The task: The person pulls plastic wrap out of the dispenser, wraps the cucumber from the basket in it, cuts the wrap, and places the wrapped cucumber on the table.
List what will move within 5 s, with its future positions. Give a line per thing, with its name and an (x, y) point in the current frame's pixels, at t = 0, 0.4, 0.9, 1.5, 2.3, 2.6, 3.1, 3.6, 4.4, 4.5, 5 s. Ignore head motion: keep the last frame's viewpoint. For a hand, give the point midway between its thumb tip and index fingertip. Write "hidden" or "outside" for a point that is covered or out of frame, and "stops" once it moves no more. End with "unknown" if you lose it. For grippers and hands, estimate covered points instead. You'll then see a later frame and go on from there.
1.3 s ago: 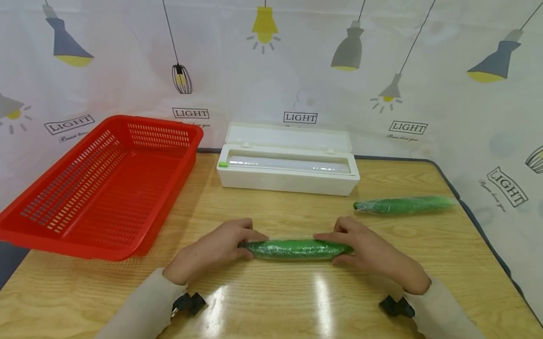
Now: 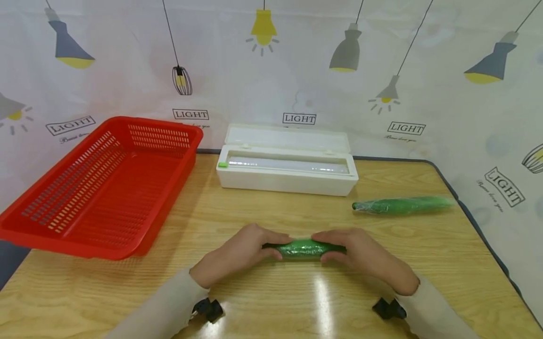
plastic-wrapped green cucumber: (296, 249) (296, 249) (296, 247) (295, 247) (292, 244) (293, 245) (296, 231) (296, 222) stops
left hand: (288, 245) (275, 245) (256, 242) (245, 241) (239, 238) (240, 239) (242, 227) (245, 215) (243, 206) (247, 207) (239, 218)
right hand: (316, 245) (327, 245) (337, 241) (343, 240) (342, 237) (337, 240) (347, 221) (345, 213) (341, 216) (344, 214) (350, 212)

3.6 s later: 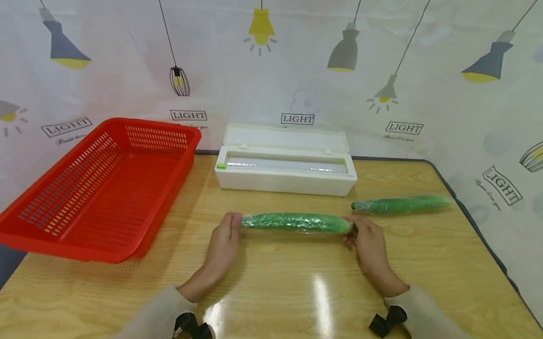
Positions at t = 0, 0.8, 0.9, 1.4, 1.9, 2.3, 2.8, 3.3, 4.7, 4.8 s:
plastic-wrapped green cucumber: (295, 222) (293, 221) (296, 221) (295, 225) (291, 230) (293, 234) (294, 231) (304, 225) (350, 232) (353, 232)
left hand: (244, 216) (242, 207) (246, 208) (237, 219) (241, 225) (234, 226) (231, 220) (245, 223) (295, 238) (299, 237)
right hand: (345, 213) (340, 216) (343, 215) (350, 212) (349, 213) (345, 217) (347, 217) (352, 210) (398, 214) (399, 214)

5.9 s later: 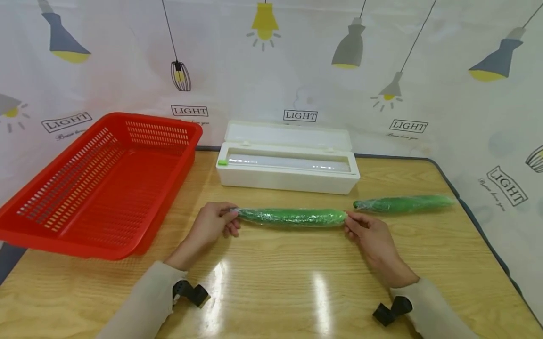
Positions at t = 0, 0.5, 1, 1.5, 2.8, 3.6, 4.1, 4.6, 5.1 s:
plastic-wrapped green cucumber: (293, 218) (290, 211) (287, 209) (290, 212) (282, 209) (277, 217) (278, 217) (277, 210) (286, 210)
left hand: (242, 210) (238, 210) (233, 211) (235, 212) (232, 203) (227, 206) (228, 207) (227, 204) (232, 206)
right hand: (341, 213) (344, 210) (342, 211) (335, 207) (335, 208) (331, 210) (328, 216) (323, 211) (336, 202)

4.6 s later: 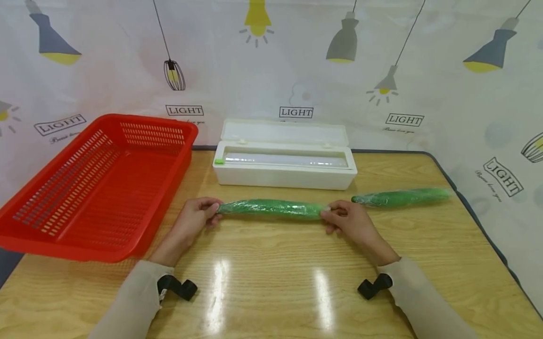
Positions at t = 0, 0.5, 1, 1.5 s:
plastic-wrapped green cucumber: (275, 208) (283, 207) (288, 206) (286, 203)
left hand: (224, 203) (229, 205) stops
right hand: (321, 208) (334, 198) (342, 198) (339, 194)

